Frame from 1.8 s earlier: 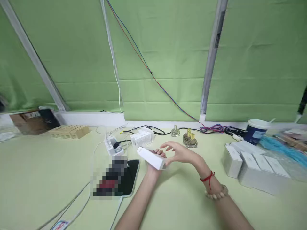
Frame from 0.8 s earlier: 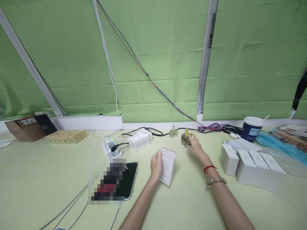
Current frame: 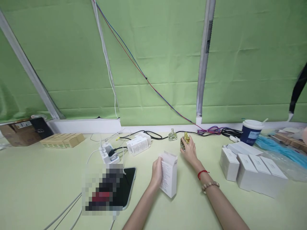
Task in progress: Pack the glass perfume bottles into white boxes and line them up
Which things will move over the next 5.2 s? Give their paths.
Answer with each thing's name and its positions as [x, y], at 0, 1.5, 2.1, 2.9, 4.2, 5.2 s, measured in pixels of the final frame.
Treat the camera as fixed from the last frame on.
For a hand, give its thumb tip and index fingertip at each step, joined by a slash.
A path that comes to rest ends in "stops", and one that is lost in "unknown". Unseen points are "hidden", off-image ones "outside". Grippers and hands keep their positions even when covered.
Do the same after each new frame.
white perfume box: [169, 175] [177, 181] [184, 190] [181, 189] [165, 163] [164, 168]
pink glass perfume bottle with gold cap: hidden [186, 139] [186, 139] [181, 139] [180, 154] [180, 155]
smoky glass perfume bottle with gold cap: [185, 142] [198, 142] [200, 144] stops
left hand: [163, 157]/[162, 164] [171, 162]/[169, 171] [179, 168]/[173, 179] [176, 165]/[171, 176] [167, 160]/[162, 157] [159, 158]/[164, 163]
right hand: [183, 148]/[182, 139] [195, 141]/[197, 135] [183, 149]/[190, 138] [181, 147]/[184, 137] [177, 170]/[176, 158] [175, 170]/[174, 159]

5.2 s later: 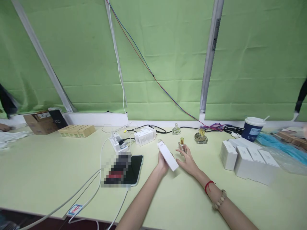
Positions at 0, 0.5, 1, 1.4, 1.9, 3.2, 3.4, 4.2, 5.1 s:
white perfume box: [168, 156] [170, 157] [171, 157] [171, 156] [173, 157] [184, 164] [185, 163] [185, 158] [182, 155]
pink glass perfume bottle with gold cap: [182, 146] [182, 149] [181, 151] [183, 152] [186, 152] [184, 148] [186, 147] [188, 153] [182, 150]
left hand: [163, 148]/[167, 152] [165, 148]/[169, 152] [166, 148]/[169, 151] [168, 148]/[170, 151] [169, 147]/[172, 151] [184, 155]/[181, 155] [185, 155]/[181, 154] [184, 160]/[179, 152] [179, 153]/[172, 145]
right hand: [177, 159]/[177, 150] [182, 155]/[181, 157] [181, 153]/[186, 154] [183, 153]/[186, 145] [184, 153]/[187, 147] [187, 152]/[184, 149] [189, 151]/[189, 146] [187, 151]/[186, 148] [189, 150]/[185, 148]

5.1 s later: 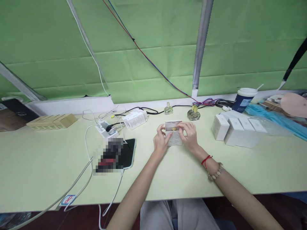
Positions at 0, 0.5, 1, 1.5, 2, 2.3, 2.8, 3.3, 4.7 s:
left hand: [170, 133]/[163, 125] [166, 131]/[166, 124] [166, 131]/[165, 125] [166, 130]/[165, 124] [165, 130]/[163, 124] [165, 130]/[163, 125] [165, 130]/[163, 124] [165, 130]/[164, 124] [165, 133]/[171, 128]

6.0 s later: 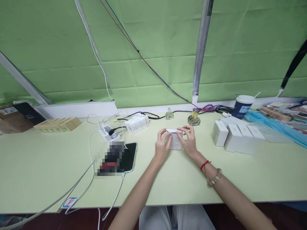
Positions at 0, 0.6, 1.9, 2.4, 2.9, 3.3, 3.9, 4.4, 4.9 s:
right hand: [179, 133]/[177, 129] [181, 132]/[177, 129] [179, 135]/[175, 131] [180, 135]/[175, 132] [178, 138]/[174, 136] [178, 139]/[175, 136] [178, 139]/[174, 138] [178, 136]/[175, 138] [174, 139]/[173, 135]

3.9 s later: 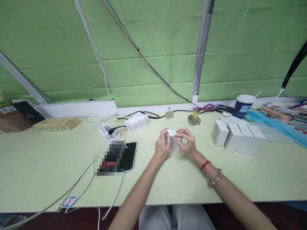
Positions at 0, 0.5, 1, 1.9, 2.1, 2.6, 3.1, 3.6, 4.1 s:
white perfume box: [174, 141] [174, 140] [175, 140] [186, 128] [191, 130] [205, 130] [208, 130] [216, 132] [209, 133]
left hand: [169, 137]/[168, 130] [168, 135]/[169, 136] [169, 137]/[168, 130] [172, 139]/[172, 136] stops
right hand: [178, 139]/[174, 137] [178, 136]/[175, 137] [174, 139]/[173, 134] [185, 134]/[178, 133] [190, 133]/[183, 131] [201, 130]/[194, 128] [204, 128]/[198, 124] [207, 124]/[206, 121] [197, 128]/[193, 124]

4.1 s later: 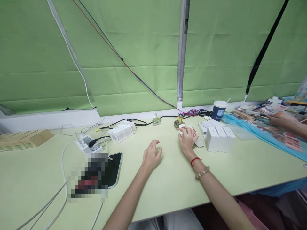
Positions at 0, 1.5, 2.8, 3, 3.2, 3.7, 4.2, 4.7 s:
white perfume box: [193, 137] [192, 134] [198, 135] stops
left hand: [159, 147]/[160, 144] [160, 148]/[161, 146] [160, 149]/[161, 148] [160, 149]/[162, 148] [160, 149]/[162, 149] [160, 150]/[162, 149] [162, 150]/[164, 150] [163, 150]/[165, 151]
right hand: [182, 133]/[179, 130] [177, 134]/[172, 132] [181, 137]/[191, 132] [181, 136]/[190, 131] [181, 134]/[190, 129] [179, 131]/[189, 128] [183, 128]/[194, 123] [183, 128]/[195, 123]

